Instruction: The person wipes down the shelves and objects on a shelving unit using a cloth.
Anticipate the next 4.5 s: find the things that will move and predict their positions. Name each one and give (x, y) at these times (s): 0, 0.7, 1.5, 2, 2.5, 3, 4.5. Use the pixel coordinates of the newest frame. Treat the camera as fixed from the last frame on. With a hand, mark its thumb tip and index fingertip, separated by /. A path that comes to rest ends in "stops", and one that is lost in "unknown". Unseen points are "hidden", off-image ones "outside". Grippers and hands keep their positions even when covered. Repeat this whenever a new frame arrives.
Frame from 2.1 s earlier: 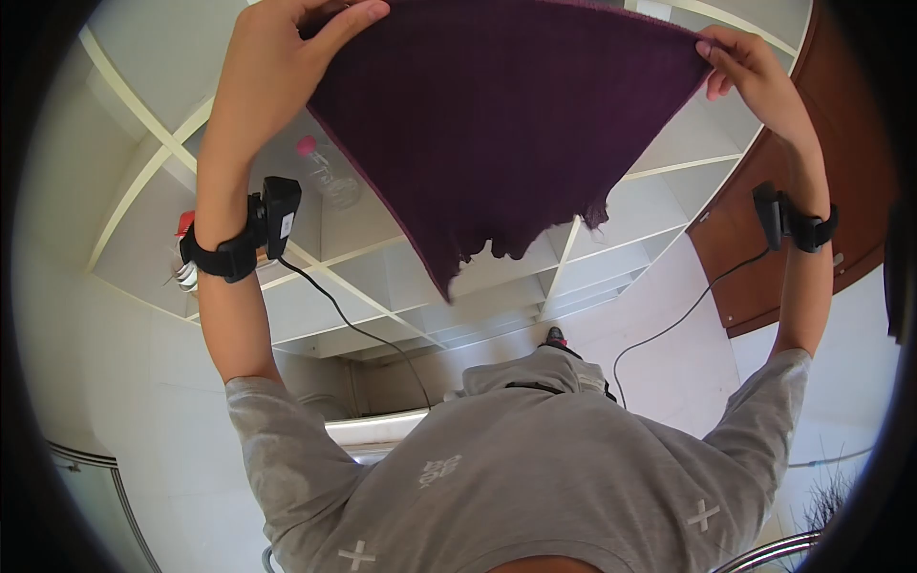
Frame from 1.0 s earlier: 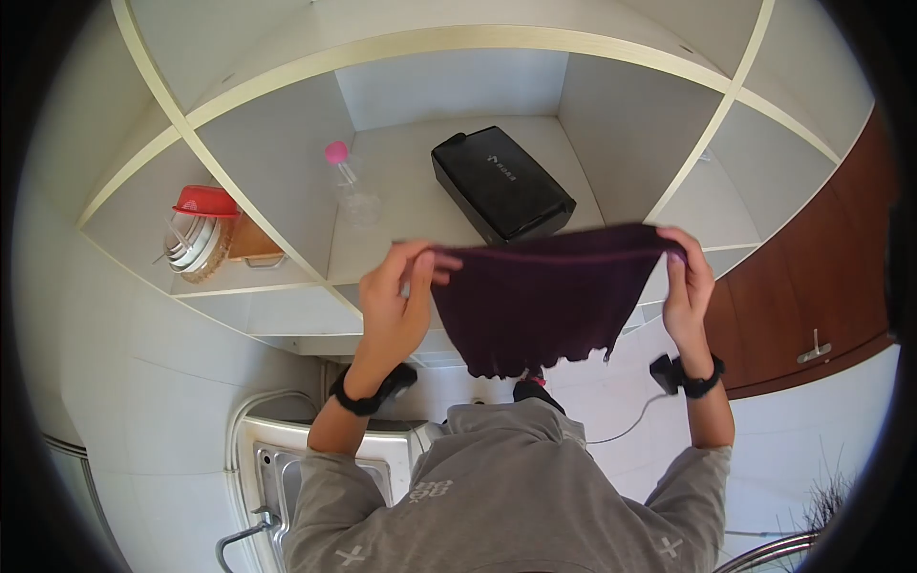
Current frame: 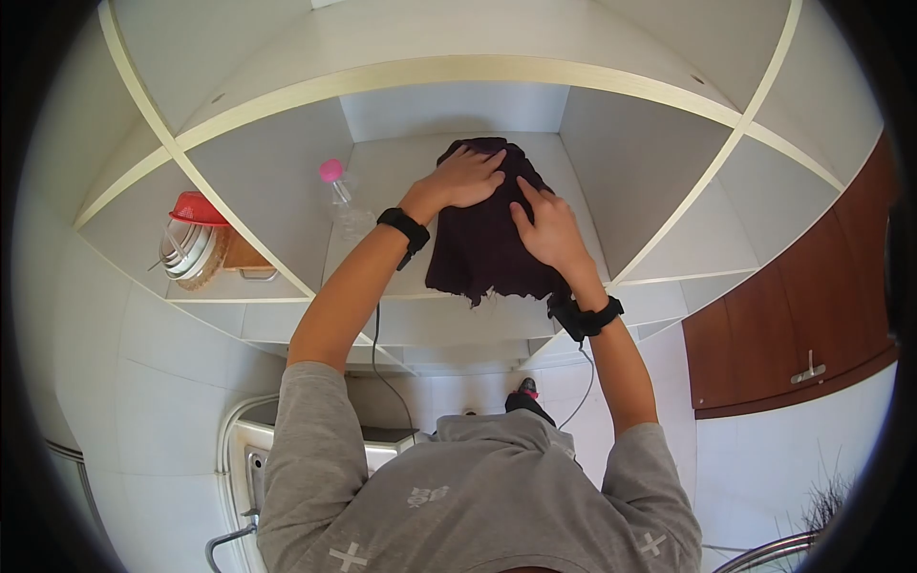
dark purple cloth: (490, 232) (514, 223) (523, 272) (501, 278) (494, 267) (558, 323) (622, 376)
black cardboard box: hidden (478, 182) (494, 209) (493, 211) (493, 202) (490, 210) (490, 210)
left hand: (498, 176)/(499, 153) (531, 228)/(531, 201) (522, 314)/(538, 284) (473, 292)/(452, 264) (493, 290)/(476, 256) (532, 359)/(554, 335) (570, 468)/(609, 470)
right hand: (517, 205)/(522, 181) (548, 205)/(551, 184) (560, 262)/(572, 233) (524, 287)/(569, 243) (506, 281)/(539, 242) (566, 332)/(579, 286) (596, 362)/(603, 349)

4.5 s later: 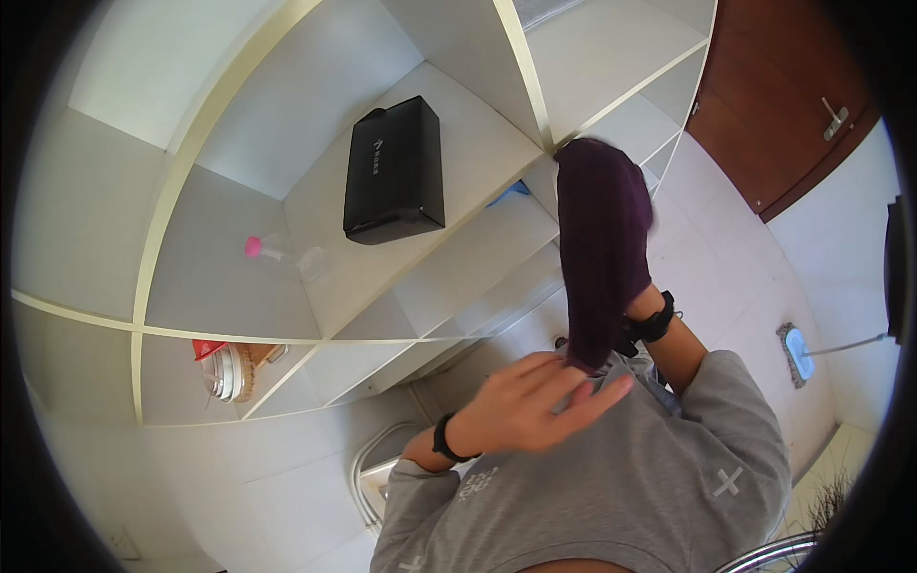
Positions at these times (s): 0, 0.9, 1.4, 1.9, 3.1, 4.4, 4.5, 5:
dark purple cloth: (602, 244) (544, 259) (458, 244) (456, 257) (494, 255) (529, 300) (542, 308) (664, 289)
black cardboard box: (394, 172) (400, 186) (394, 234) (397, 228) (406, 251) (437, 346) (456, 353) (537, 309)
left hand: (573, 386)/(618, 370) (427, 240)/(365, 206) (434, 291)/(366, 266) (430, 308)/(342, 267) (344, 329)/(352, 305) (432, 396)/(404, 357) (426, 388)/(399, 347) (465, 355)/(441, 311)
right hand: (584, 239)/(583, 221) (529, 252)/(508, 235) (428, 259)/(411, 230) (433, 287)/(409, 256) (463, 288)/(461, 200) (497, 322)/(477, 284) (501, 329)/(473, 277) (596, 293)/(565, 206)

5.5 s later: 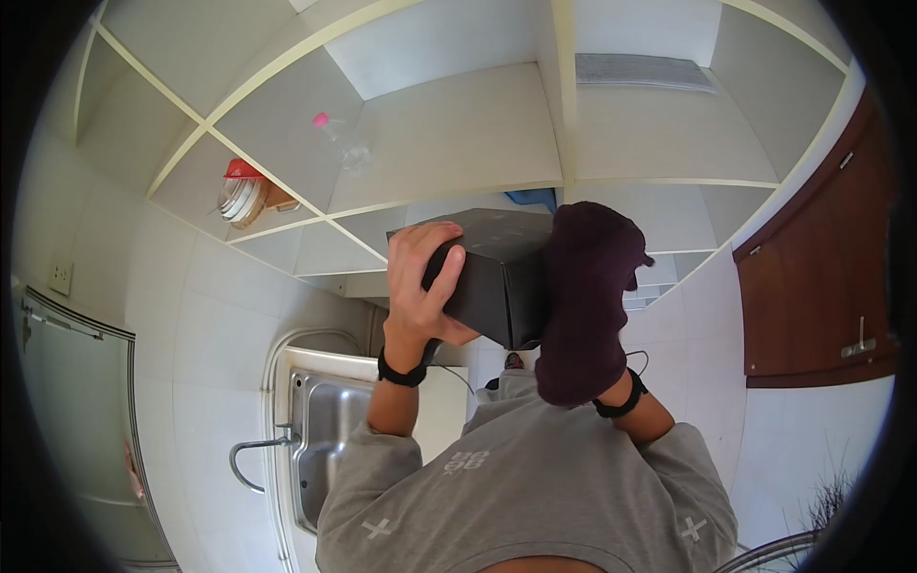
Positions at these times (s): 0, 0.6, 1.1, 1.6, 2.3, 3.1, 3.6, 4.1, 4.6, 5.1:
dark purple cloth: (590, 298) (615, 288) (617, 271) (573, 280) (544, 311) (641, 335) (678, 340) (675, 258) (706, 230) (785, 260)
black cardboard box: (490, 272) (509, 270) (543, 273) (511, 289) (492, 273) (625, 239) (696, 237) (683, 167) (658, 108) (636, 95)
left hand: (489, 302)/(466, 245) (443, 290)/(466, 243) (490, 231)/(528, 238) (496, 283)/(517, 274) (487, 309)/(520, 297) (600, 255)/(565, 191) (678, 338)/(708, 259) (664, 221)/(691, 157) (629, 140)/(659, 101) (621, 118)/(632, 81)
right hand: (554, 317)/(559, 277) (585, 292)/(588, 253) (579, 288)/(582, 250) (550, 305)/(547, 270) (539, 351)/(529, 308) (612, 307)/(626, 261) (687, 303)/(671, 270) (674, 206)/(665, 190) (709, 199)/(696, 192) (791, 233)/(789, 233)

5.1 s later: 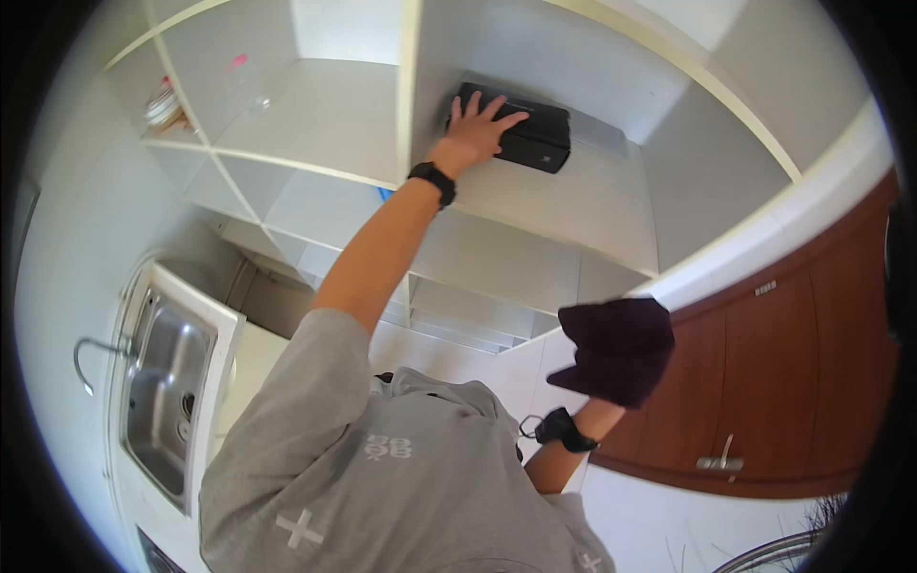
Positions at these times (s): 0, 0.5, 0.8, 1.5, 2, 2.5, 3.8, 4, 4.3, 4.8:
dark purple cloth: (619, 348) (634, 367) (635, 340) (502, 368) (430, 335) (333, 272) (282, 296) (280, 300) (286, 270) (256, 298)
clear plastic bottle with pink cap: (251, 89) (251, 89) (251, 89) (251, 89) (239, 97) (287, 218) (273, 264) (270, 263) (280, 229) (266, 272)
left hand: (493, 148)/(522, 115) (373, 224)/(382, 207) (237, 212)/(237, 201) (246, 81)/(219, 68) (215, 112)/(200, 69) (249, 232)/(260, 173) (194, 213)/(211, 156) (185, 211)/(205, 167) (207, 201)/(205, 164) (198, 202)/(209, 188)
right hand: (637, 322)/(635, 321) (630, 323)/(633, 323) (632, 295)/(639, 295) (431, 281)/(452, 283) (356, 260)/(380, 260) (318, 226)/(344, 219) (284, 237)/(316, 221) (277, 248)/(308, 231) (272, 250)/(304, 231) (262, 272)/(297, 252)

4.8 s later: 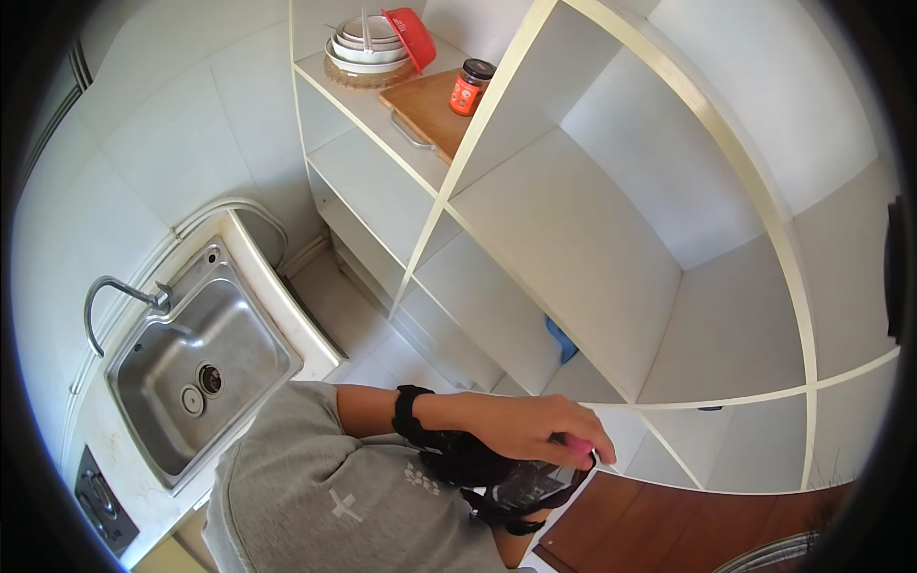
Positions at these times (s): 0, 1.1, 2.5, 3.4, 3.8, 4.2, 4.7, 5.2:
dark purple cloth: (487, 470) (624, 519) outside outside (645, 567) (559, 506) (476, 501) (551, 490)
clear plastic bottle with pink cap: (542, 480) (607, 508) (758, 394) (755, 382) stops
left hand: (580, 467)/(604, 461) (639, 538)/(657, 544) (774, 394)/(779, 383) (747, 488)/(748, 481) (639, 566)/(648, 552) (514, 568)/(538, 551) (432, 524)/(449, 518) (509, 514)/(525, 511)
right hand: (514, 456)/(552, 445) (597, 513)/(627, 492) outside outside outside/(643, 569) (537, 517)/(565, 507) (509, 501)/(534, 480) (581, 478)/(602, 460)

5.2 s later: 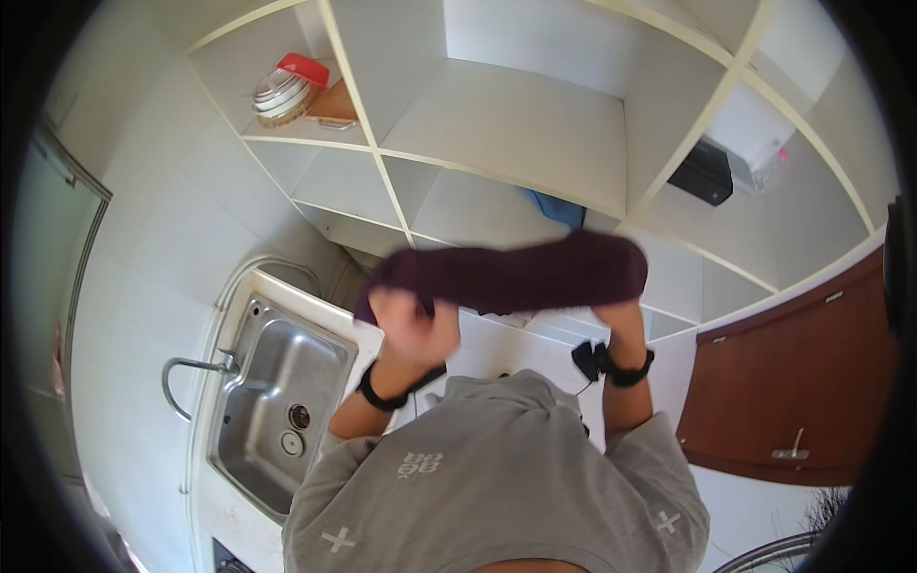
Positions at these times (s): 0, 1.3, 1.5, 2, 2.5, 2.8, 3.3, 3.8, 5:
dark purple cloth: (509, 276) (502, 151) (492, 155) (476, 130) (441, 116) (442, 115) (484, 128) (579, 153) (439, 131)
left hand: (444, 286)/(448, 272) (462, 132)/(469, 121) (463, 130)/(469, 120) (448, 146)/(446, 131) (426, 126)/(418, 111) (432, 128)/(426, 111) (483, 146)/(481, 123) (588, 182)/(587, 158) (426, 129)/(421, 112)
right hand: (569, 279)/(572, 249) (550, 143)/(559, 122) (546, 142)/(560, 123) (508, 156)/(525, 139) (439, 136)/(451, 117) (442, 135)/(451, 117) (495, 153)/(505, 132) (591, 181)/(602, 169) (440, 138)/(446, 120)

